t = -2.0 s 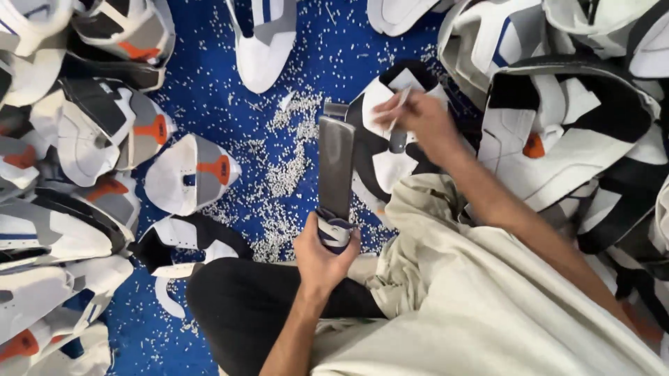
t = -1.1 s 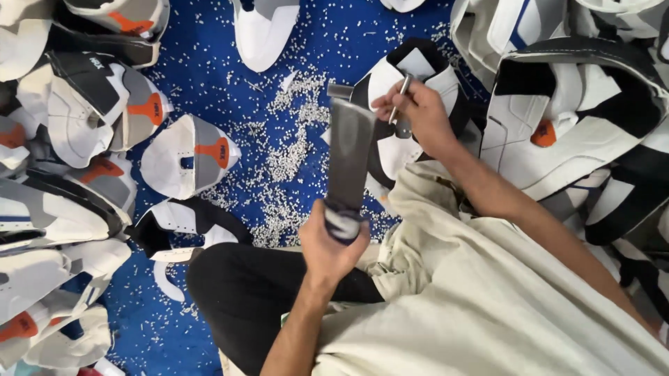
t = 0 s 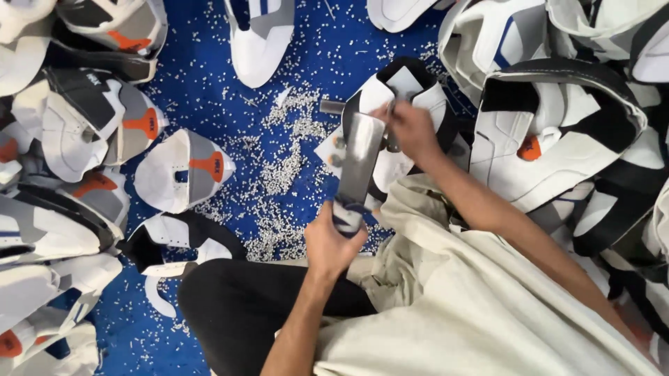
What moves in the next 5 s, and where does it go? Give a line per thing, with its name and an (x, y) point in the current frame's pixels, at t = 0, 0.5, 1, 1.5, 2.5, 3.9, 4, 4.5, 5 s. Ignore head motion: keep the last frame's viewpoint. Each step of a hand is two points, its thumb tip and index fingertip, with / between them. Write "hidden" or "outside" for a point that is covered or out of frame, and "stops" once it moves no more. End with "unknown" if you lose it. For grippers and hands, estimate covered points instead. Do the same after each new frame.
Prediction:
flat metal striking bar with wrapped handle: (358, 172) (359, 169) (354, 168) (338, 200) (332, 230) stops
thin metal hole punch: (392, 117) (394, 98) (394, 97) (386, 91) (456, 90) hidden hidden hidden hidden
black and white shoe upper: (397, 125) (397, 125) (397, 125) (397, 125) (202, 28) (44, 133) stops
white and grey shoe upper with blue stripes: (261, 33) (261, 33) (261, 33) (261, 33) (261, 33) (399, 100) (395, 95) (392, 122) (398, 129)
left hand: (365, 219)/(344, 209) (366, 216)/(343, 206) (363, 214)/(339, 203) (360, 187)/(343, 185) (240, 64)/(207, 60) (371, 189)/(379, 140) (366, 161)/(384, 119) (372, 177)/(384, 154) (385, 204)/(395, 176)
right hand: (381, 114)/(377, 114) (388, 92)/(385, 102) (386, 93)/(387, 102) (380, 95)/(376, 86) (438, 95)/(427, 80) (445, 128)/(424, 71) (440, 131)/(436, 59) (445, 157)/(423, 129) (439, 160)/(420, 120)

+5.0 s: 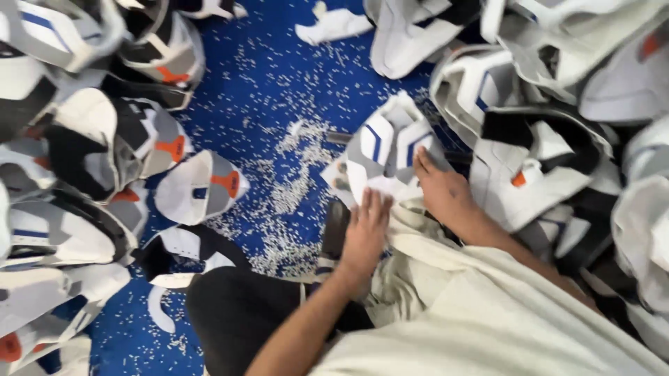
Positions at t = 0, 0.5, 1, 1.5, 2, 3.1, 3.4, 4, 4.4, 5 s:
flat metal striking bar with wrapped handle: (330, 251) (339, 233) (349, 204) (366, 185) (324, 264) (365, 191) (376, 173) (359, 170) (365, 187) (315, 198)
thin metal hole punch: hidden (402, 156) (398, 160) (404, 159) (399, 152) (404, 141) (413, 123) (415, 116) (404, 129) (378, 149)
left hand: (381, 224)/(390, 199) (341, 279)/(313, 237) (351, 271)/(323, 230) (369, 248)/(350, 233) (372, 261)/(349, 239) (377, 229)/(362, 210) (375, 239)/(354, 228) (365, 228)/(345, 221) (373, 215)/(356, 203) (345, 253)/(322, 243)
right hand: (430, 186)/(413, 151) (395, 156)/(394, 156) (391, 165)/(393, 166) (399, 162)/(392, 161) (395, 156)/(390, 156) (402, 143)/(399, 146) (412, 118)/(408, 122) (413, 113)/(407, 113) (398, 128)/(392, 120) (372, 154)/(367, 154)

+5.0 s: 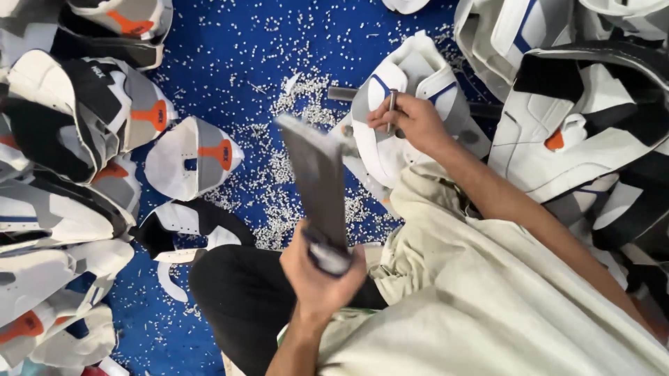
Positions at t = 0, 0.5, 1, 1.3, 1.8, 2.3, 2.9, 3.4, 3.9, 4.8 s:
flat metal striking bar with wrapped handle: (319, 198) (359, 173) (365, 160) (323, 240) (331, 204) (317, 202) (294, 308) (326, 261) stops
thin metal hole punch: (392, 110) (397, 109) (397, 103) (396, 99) (398, 93) (403, 77) (407, 64) (485, 78) (482, 87) hidden
black and white shoe upper: (406, 5) (406, 5) (406, 5) (406, 5) (406, 5) (406, 5) (406, 5) (406, 5) (406, 5) (418, 98)
left hand: (357, 245)/(330, 233) (366, 222)/(348, 208) (365, 210)/(345, 195) (368, 220)/(345, 210) (371, 208)/(346, 201) (366, 208)/(338, 195) (363, 213)/(338, 203) (344, 209)/(317, 187) (383, 33)/(368, 10) (387, 183)/(376, 138)
right hand: (384, 116)/(379, 116) (389, 115)/(384, 113) (388, 123)/(376, 113) (390, 95)/(387, 95) (393, 83)/(392, 87) (396, 78)/(392, 77) (398, 71)/(397, 76) (468, 90)/(463, 73) (464, 85)/(456, 72) (464, 116)/(449, 69)

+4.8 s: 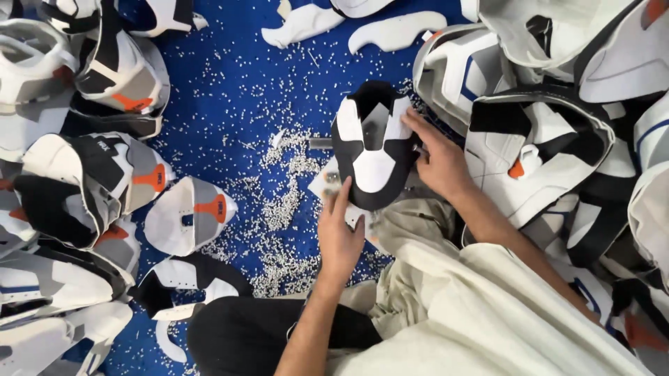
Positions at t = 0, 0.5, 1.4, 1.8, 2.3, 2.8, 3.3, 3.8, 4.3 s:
flat metal striking bar with wrapped handle: (315, 299) (315, 299) (341, 243) (329, 266) (280, 365) (332, 209) (361, 201) (362, 196) (356, 194)
thin metal hole punch: hidden hidden (397, 137) (392, 150) (387, 159) (392, 141) (394, 145) (398, 137) (405, 118)
left hand: (366, 219)/(351, 179) (359, 176)/(367, 165) (361, 263)/(356, 228) (336, 305)/(312, 268) (361, 307)/(317, 276) (360, 261)/(335, 252) (371, 250)/(349, 236) stops
right hand: (427, 151)/(406, 114) (424, 161)/(403, 139) (391, 149)/(383, 140) (386, 154)/(383, 156) (383, 164)/(380, 166) (387, 138)/(384, 141) (389, 149)/(380, 145) (388, 138)/(383, 137) (399, 119)/(397, 121)

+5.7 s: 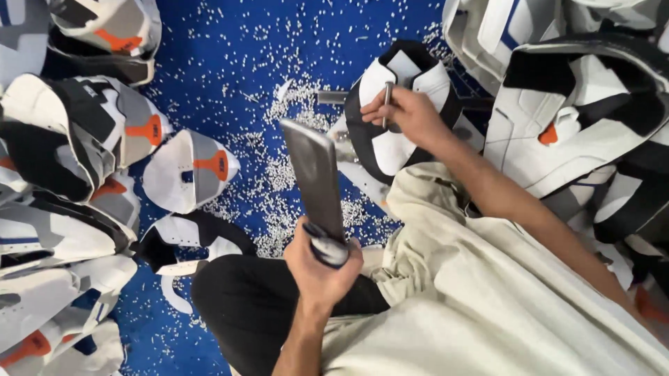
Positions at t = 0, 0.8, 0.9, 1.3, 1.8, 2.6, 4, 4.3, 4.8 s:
flat metal striking bar with wrapped handle: (317, 193) (288, 306) (300, 336) (345, 170) (351, 169) (361, 145) (337, 252) stops
thin metal hole punch: (387, 104) (389, 97) (389, 99) (394, 82) (394, 78) hidden (455, 94) (460, 106) (455, 112)
left hand: (355, 240)/(331, 232) (366, 254)/(313, 231) (363, 269)/(326, 256) (367, 228)/(340, 211) (371, 221)/(346, 206) (366, 199)/(344, 181) (358, 34)/(350, 19) outside (335, 6)/outside
right hand: (381, 113)/(375, 112) (385, 97)/(379, 98) (382, 105)/(378, 108) (390, 78)/(385, 84) (390, 74)/(386, 79) (386, 97)/(372, 82) (441, 96)/(431, 88) (449, 107)/(437, 96) (446, 112)/(432, 104)

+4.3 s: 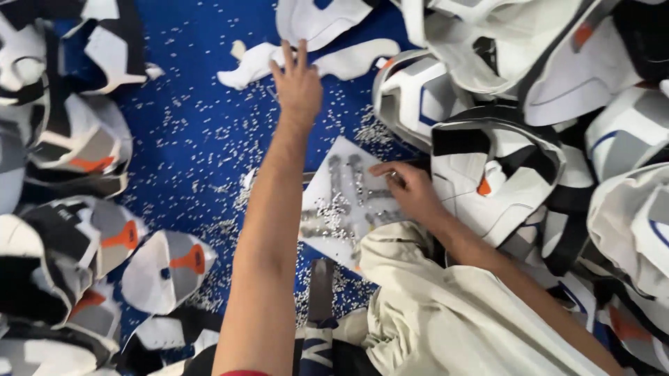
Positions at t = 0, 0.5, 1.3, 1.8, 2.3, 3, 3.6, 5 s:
flat metal striking bar with wrapped handle: (318, 319) (318, 319) (318, 319) (318, 319) (318, 319) (318, 319) (318, 319) (317, 256)
thin metal hole punch: (397, 179) (394, 183) (365, 202) hidden hidden hidden (364, 177) (364, 173)
black and white shoe upper: (322, 19) (286, 82) (290, 192) (315, 175) (343, 193) (345, 183) (339, 190) (339, 189)
left hand: (314, 79)/(313, 65) (268, 131)/(264, 124) (304, 257)/(274, 229) (312, 214)/(320, 181) (324, 245)/(341, 221) (330, 242)/(351, 226) (347, 281)/(348, 254) (341, 306)/(323, 298)
right hand: (389, 180)/(376, 173) (388, 184)/(374, 180) (357, 212)/(343, 173) (365, 175)/(363, 133) (391, 215)/(362, 192) (394, 234)/(370, 205) (360, 188)/(354, 188) (354, 177)/(355, 181)

